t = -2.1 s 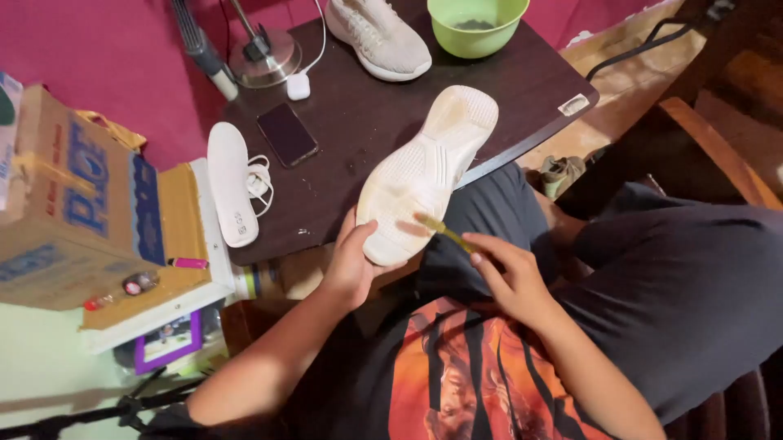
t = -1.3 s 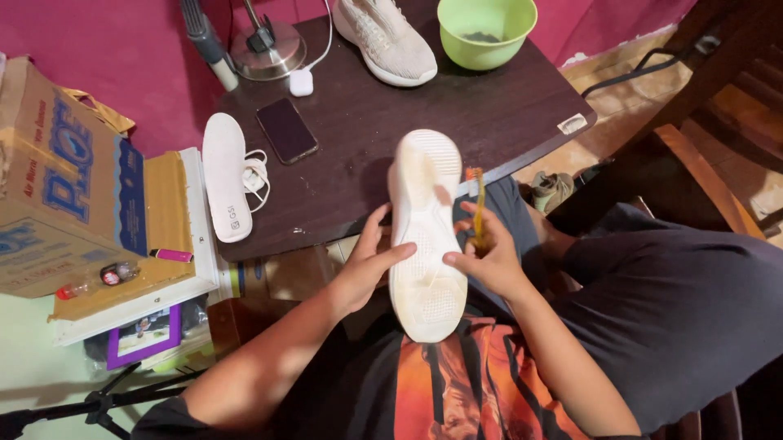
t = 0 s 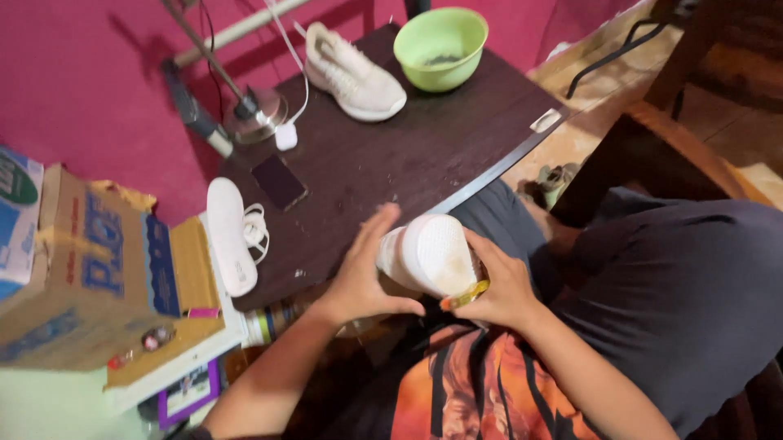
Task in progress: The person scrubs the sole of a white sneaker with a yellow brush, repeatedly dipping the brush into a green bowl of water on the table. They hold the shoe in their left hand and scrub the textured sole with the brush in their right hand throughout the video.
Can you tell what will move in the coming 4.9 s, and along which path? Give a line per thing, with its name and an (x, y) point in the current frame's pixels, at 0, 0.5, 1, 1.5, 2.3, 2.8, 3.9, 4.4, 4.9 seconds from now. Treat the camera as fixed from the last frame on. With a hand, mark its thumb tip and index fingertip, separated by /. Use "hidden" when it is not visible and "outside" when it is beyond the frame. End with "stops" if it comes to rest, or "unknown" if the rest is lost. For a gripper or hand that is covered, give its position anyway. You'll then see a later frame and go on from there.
white sneaker: (428, 257) (420, 284) (418, 276) (424, 282) (418, 280) (424, 282) (428, 279) (440, 281) (437, 279)
yellow toothbrush: (466, 295) (454, 276) (442, 285) (434, 289) (428, 282) (443, 274) (452, 274) (469, 271) (461, 256)
left hand: (425, 319)/(392, 209) (409, 336)/(405, 235) (415, 323)/(398, 236) (421, 332)/(409, 243) (415, 329)/(408, 243) (417, 324)/(407, 242) (427, 324)/(417, 243) (431, 329)/(419, 248) (431, 322)/(413, 241)
right hand: (445, 306)/(461, 230) (460, 284)/(444, 260) (464, 299)/(450, 295) (461, 302)/(445, 295) (444, 282)/(430, 279) (455, 278)/(448, 268) (432, 287)/(456, 274) (457, 274)/(483, 264) (447, 254)/(475, 249)

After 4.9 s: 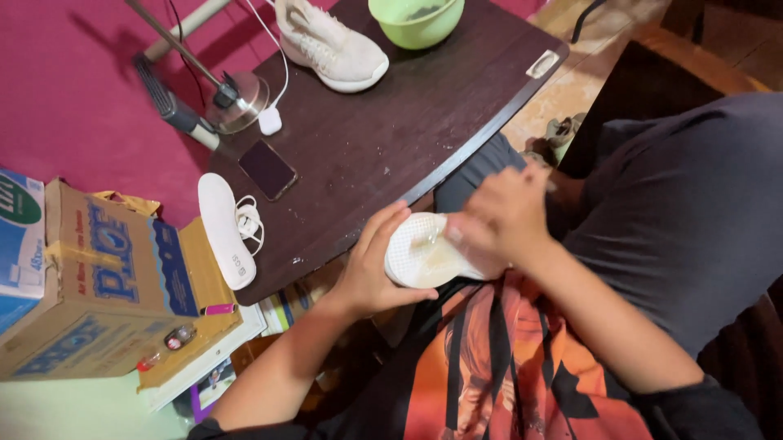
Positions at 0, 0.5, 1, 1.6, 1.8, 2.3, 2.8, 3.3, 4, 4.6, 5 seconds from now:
white sneaker: (438, 251) (444, 250) (438, 254) (435, 254) (434, 259) (431, 254) (432, 261) (437, 264) stops
yellow toothbrush: (462, 222) (471, 201) (466, 210) (467, 208) (476, 221) (461, 235) (458, 246) (470, 227) (477, 206) (461, 249) (476, 228)
left hand: (437, 297)/(407, 212) (433, 300)/(407, 215) (434, 299)/(415, 218) (436, 304)/(416, 223) (438, 307)/(416, 224) (432, 301)/(415, 221) (439, 310)/(421, 226) (441, 314)/(425, 235) (444, 314)/(425, 228) (444, 319)/(430, 241) (447, 317)/(429, 238)
right hand: (447, 222)/(477, 214) (448, 212)/(476, 200) (457, 226)/(471, 206) (455, 217)/(474, 204) (471, 226)/(479, 216) (449, 250)/(462, 228) (445, 266)/(462, 238) (459, 239)/(477, 219) (460, 218)/(484, 204) (445, 274)/(467, 242) (453, 263)/(479, 227)

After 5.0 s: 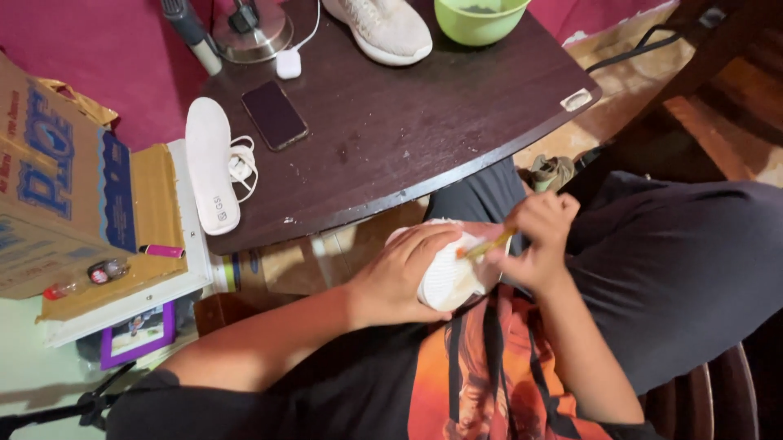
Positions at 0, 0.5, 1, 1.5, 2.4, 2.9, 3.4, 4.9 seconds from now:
white sneaker: (455, 264) (455, 258) (452, 262) (451, 255) (456, 255) (446, 259) (452, 264) (468, 250)
yellow toothbrush: (503, 236) (497, 243) (482, 260) (470, 275) (495, 247) (477, 266) (478, 268) (495, 193)
left hand: (452, 316)/(459, 234) (452, 315)/(462, 236) (448, 313)/(457, 232) (435, 303)/(449, 219) (444, 307)/(451, 222) (448, 312)/(458, 229) (448, 319)/(460, 239) (442, 296)/(446, 212)
right hand: (474, 265)/(502, 236) (465, 264)/(513, 239) (465, 282)/(487, 252) (446, 305)/(472, 271) (475, 267)/(496, 242) (454, 297)/(479, 264) (455, 294)/(482, 264) (462, 232)/(497, 193)

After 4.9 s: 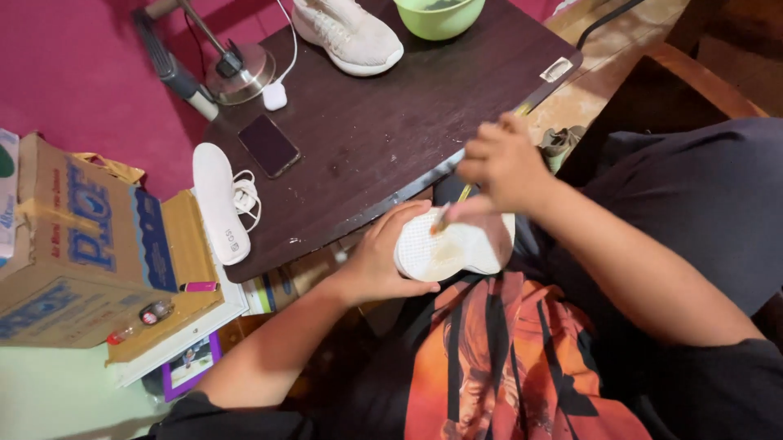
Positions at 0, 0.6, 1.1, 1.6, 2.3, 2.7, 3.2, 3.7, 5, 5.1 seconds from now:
white sneaker: (454, 242) (458, 250) (456, 253) (454, 253) (439, 241) (440, 225) (436, 237) stops
yellow toothbrush: (471, 182) (480, 190) (482, 195) (490, 179) (462, 250) (491, 240) (494, 264) (472, 260) (482, 245) (470, 269)
left hand: (437, 291)/(426, 209) (447, 302)/(439, 223) (450, 307)/(446, 232) (453, 308)/(446, 229) (449, 304)/(437, 222) (435, 261)/(396, 188) (436, 282)/(412, 201) (435, 278)/(412, 200) (437, 283)/(418, 203) (437, 285)/(417, 203)
right hand: (445, 226)/(475, 181) (464, 243)/(483, 189) (470, 251)/(485, 189) (466, 235)/(478, 164) (423, 285)/(444, 241) (503, 237)/(488, 215) (505, 282)/(487, 259) (490, 288)/(482, 264) (500, 272)/(494, 254) (490, 291)/(482, 279)

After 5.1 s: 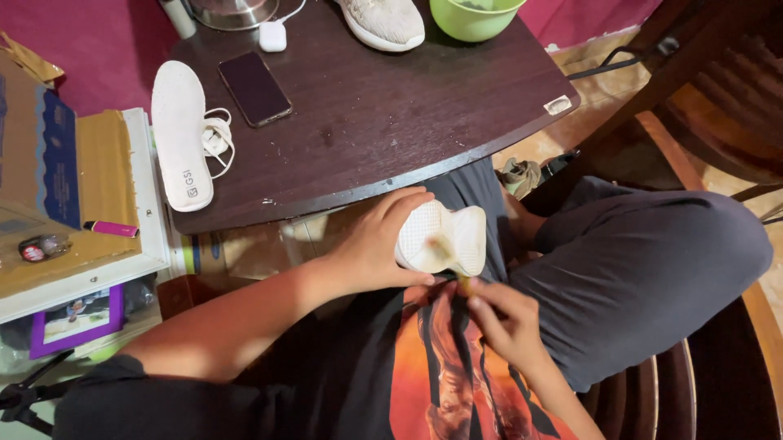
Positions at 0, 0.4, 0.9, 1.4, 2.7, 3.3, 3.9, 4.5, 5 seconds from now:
yellow toothbrush: (459, 274) (469, 256) (462, 260) (460, 271) (456, 285) (463, 265) (468, 261) (461, 270) (467, 263)
left hand: (429, 283)/(431, 197) (429, 284)/(428, 194) (430, 288)/(433, 200) (428, 298)/(440, 210) (431, 282)/(413, 195) (430, 275)/(409, 190) (430, 280)/(411, 191) (428, 284)/(418, 195) (428, 285)/(419, 196)
right hand: (475, 300)/(468, 287) (478, 281)/(475, 267) (472, 280)/(468, 269) (469, 300)/(467, 281) (470, 311)/(462, 298) (474, 294)/(469, 289) (477, 285)/(473, 272) (474, 300)/(465, 287) (477, 286)/(472, 274)

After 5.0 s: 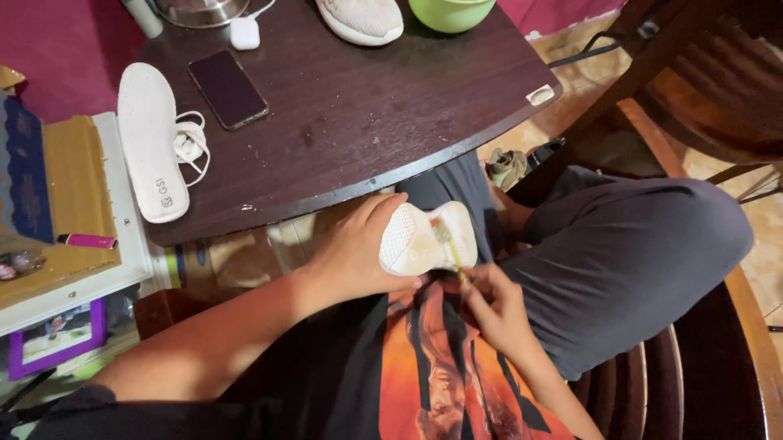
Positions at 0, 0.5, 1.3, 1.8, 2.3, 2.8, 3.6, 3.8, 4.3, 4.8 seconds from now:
yellow toothbrush: (456, 262) (456, 250) (457, 248) (458, 251) (453, 257) (454, 260) (457, 263) (449, 276) (463, 269) (454, 273)
left hand: (417, 287)/(404, 197) (420, 292)/(410, 198) (418, 302)/(409, 193) (406, 302)/(416, 208) (414, 302)/(419, 213) (412, 297)/(413, 207) (419, 280)/(395, 194) (420, 280)/(394, 193) (418, 285)/(397, 195) (413, 286)/(401, 197)
right hand: (467, 284)/(462, 271) (466, 277)/(463, 270) (464, 284)/(460, 275) (465, 274)/(462, 261) (461, 281)/(457, 272) (463, 285)/(460, 273) (468, 294)/(466, 290) (461, 305)/(459, 293) (475, 295)/(473, 287) (464, 295)/(462, 284)

